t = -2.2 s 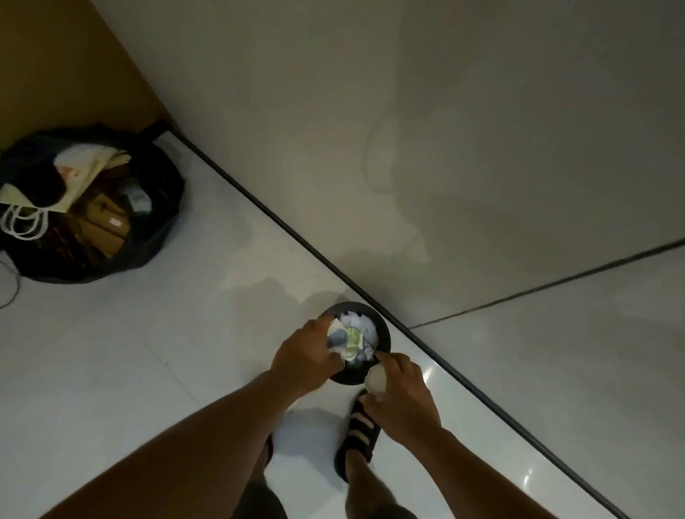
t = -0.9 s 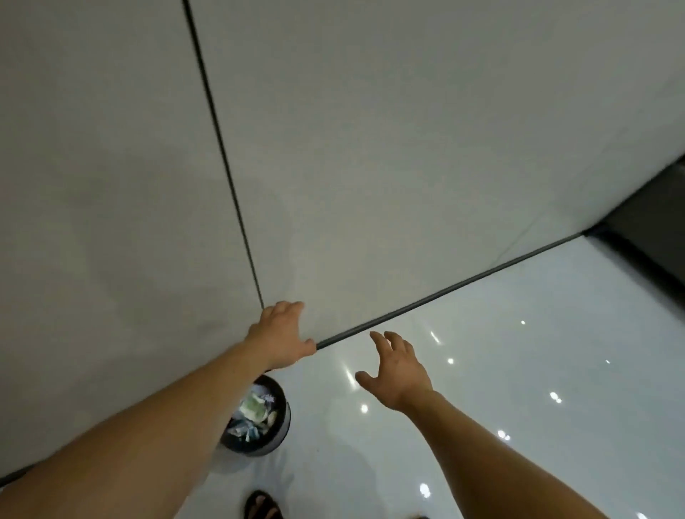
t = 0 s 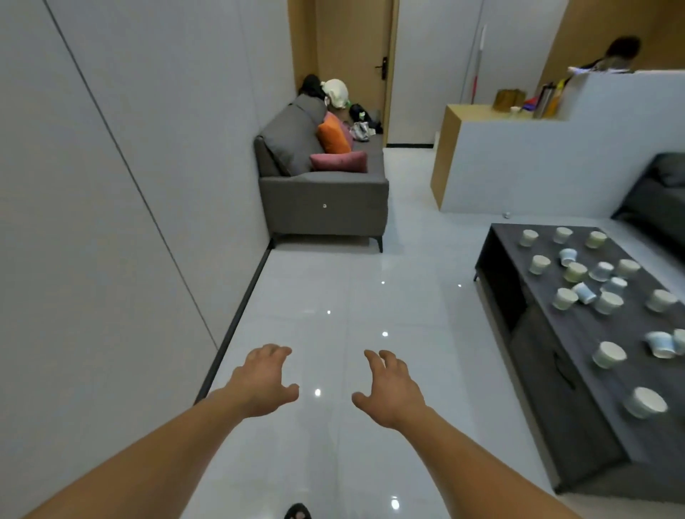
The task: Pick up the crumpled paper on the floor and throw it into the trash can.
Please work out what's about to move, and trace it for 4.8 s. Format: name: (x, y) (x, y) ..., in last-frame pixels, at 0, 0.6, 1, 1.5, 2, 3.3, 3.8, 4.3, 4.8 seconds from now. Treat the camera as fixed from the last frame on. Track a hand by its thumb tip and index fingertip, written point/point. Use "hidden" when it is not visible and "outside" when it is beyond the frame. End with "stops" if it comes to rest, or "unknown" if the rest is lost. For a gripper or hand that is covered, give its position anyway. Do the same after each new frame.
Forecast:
left hand: (298, 383)/(288, 344) (396, 240)/(392, 222) (436, 193)/(431, 181) (440, 155)/(437, 145) (463, 138)/(459, 132) (571, 124)/(573, 121) (591, 130)/(589, 129) (580, 157)/(571, 157) (573, 211)/(565, 211)
right hand: (354, 390)/(369, 346) (425, 257)/(441, 237) (455, 206)/(465, 191) (453, 162)/(464, 153) (475, 142)/(484, 138) (581, 132)/(592, 131) (598, 136)/(607, 134) (594, 168)/(592, 168) (586, 223)/(582, 219)

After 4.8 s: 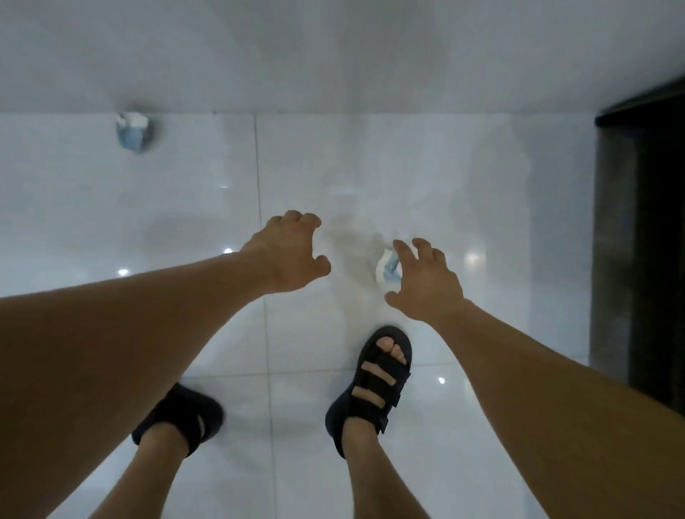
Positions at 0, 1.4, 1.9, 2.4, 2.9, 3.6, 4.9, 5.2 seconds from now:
crumpled blue and white paper: (389, 269) outside (101, 220) outside hidden hidden hidden hidden
crumpled blue and white paper: (133, 131) (133, 131) (137, 145) outside hidden hidden hidden hidden
left hand: (327, 257)/(316, 214) outside (76, 218)/(74, 220) outside unknown
right hand: (388, 293)/(398, 239) (75, 191)/(40, 137) (149, 150)/(123, 145) outside unknown

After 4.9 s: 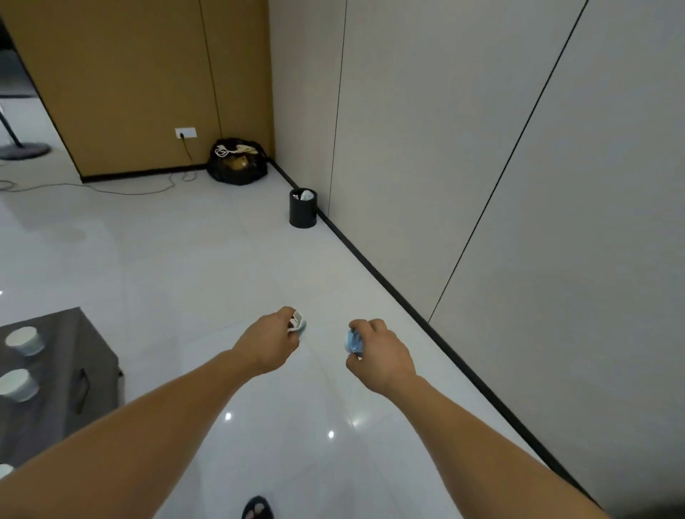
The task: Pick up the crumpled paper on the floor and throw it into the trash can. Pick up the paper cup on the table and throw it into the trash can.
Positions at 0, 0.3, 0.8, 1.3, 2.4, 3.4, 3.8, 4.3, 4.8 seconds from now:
crumpled blue and white paper: (296, 322) (283, 251) (290, 178) (294, 148) (297, 133) (298, 193) hidden hidden hidden
crumpled blue and white paper: (354, 341) (324, 262) (319, 192) (314, 154) (310, 132) (299, 193) (294, 170) hidden hidden
left hand: (300, 326)/(296, 327) (285, 253)/(282, 254) (291, 180)/(289, 181) (295, 148)/(293, 149) (297, 133)/(296, 135) (301, 193)/(295, 193) (285, 169)/(276, 166) (258, 133)/(245, 131) (209, 130)/(191, 129)
right hand: (353, 352)/(352, 322) (324, 269)/(324, 252) (318, 198)/(317, 186) (313, 160)/(312, 152) (310, 134)/(309, 132) (300, 194)/(299, 191) (292, 169)/(289, 167) (260, 128)/(253, 124) (214, 127)/(196, 121)

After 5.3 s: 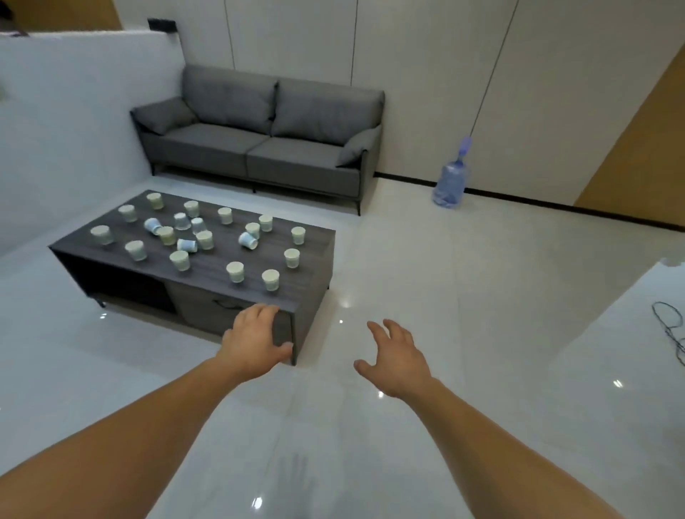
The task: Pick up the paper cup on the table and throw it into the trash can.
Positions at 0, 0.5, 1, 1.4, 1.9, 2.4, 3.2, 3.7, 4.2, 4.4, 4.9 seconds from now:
white and blue paper cup: (271, 279) (271, 279) (271, 279) (271, 279) (256, 277) (253, 272) (254, 308) (378, 505) outside outside hidden
white and blue paper cup: (292, 258) (292, 258) (292, 258) (292, 258) (292, 258) (290, 258) (253, 297) (310, 437) outside outside hidden
left hand: (293, 342)/(274, 302) (242, 278)/(224, 255) (239, 249)/(227, 233) (254, 258)/(239, 252) (259, 277)/(243, 272) (262, 269)/(243, 263) (267, 299)/(232, 311) (378, 472)/outside outside outside unknown
right hand: (356, 358)/(373, 317) (285, 284)/(294, 256) (267, 255)/(271, 237) (272, 263)/(265, 250) (252, 273)/(254, 265) (290, 262)/(284, 248) (263, 296)/(236, 297) (326, 426)/(292, 462) outside outside unknown

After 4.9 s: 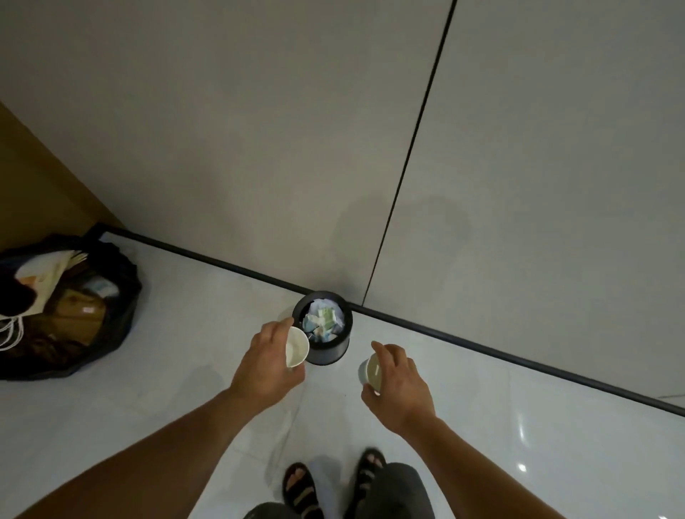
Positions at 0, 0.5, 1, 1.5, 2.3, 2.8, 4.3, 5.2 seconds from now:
white and blue paper cup: (295, 347) (319, 307) (319, 328) (321, 326) (320, 324) (321, 329) hidden hidden
white and blue paper cup: (372, 371) (344, 317) (331, 326) (333, 324) (333, 322) (333, 325) hidden hidden
left hand: (306, 367)/(289, 320) (324, 317)/(316, 290) (310, 335)/(310, 320) (316, 333)/(315, 315) (317, 327)/(317, 307) (327, 333)/(320, 311) (397, 369)/(414, 323) unknown
right hand: (361, 385)/(374, 340) (337, 323)/(347, 301) (327, 332)/(333, 313) (328, 331)/(334, 313) (331, 328)/(338, 308) (328, 331)/(335, 314) (439, 433)/(489, 431) unknown

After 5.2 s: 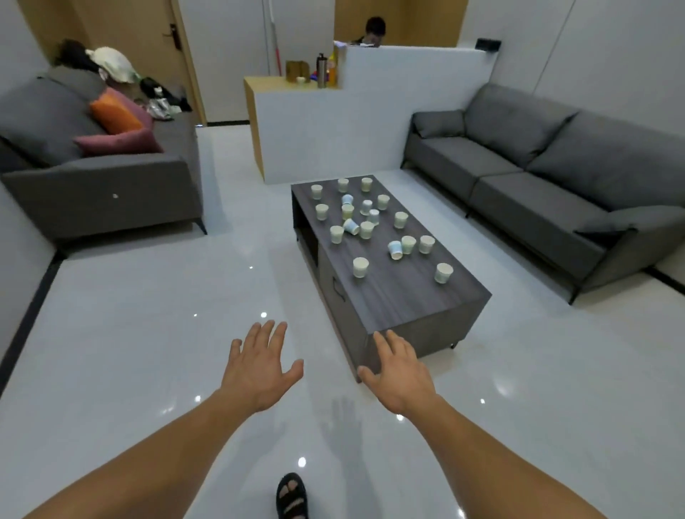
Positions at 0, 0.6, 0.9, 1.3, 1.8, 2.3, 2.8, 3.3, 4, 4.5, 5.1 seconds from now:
white and blue paper cup: (443, 273) (443, 273) (443, 273) (443, 273) (443, 273) (426, 254) (405, 250) (394, 244) (353, 402) outside hidden
white and blue paper cup: (426, 244) (426, 244) (426, 244) (426, 244) (426, 244) (426, 244) (424, 246) (402, 254) (350, 339) (206, 462) outside
left hand: (299, 355)/(280, 317) (398, 237)/(389, 212) (416, 225)/(405, 206) (419, 222)/(408, 207) (424, 249)/(409, 237) (431, 259)/(416, 248) (412, 254)/(396, 239) (407, 243)/(388, 238) (370, 390)/(327, 418) outside unknown
right hand: (360, 364)/(379, 330) (434, 258)/(449, 242) (446, 244)/(455, 230) (452, 239)/(459, 226) (445, 265)/(440, 255) (424, 252)/(418, 247) (425, 250)/(421, 240) (404, 254)/(394, 248) (363, 345)/(326, 341) (226, 464)/(168, 481) outside

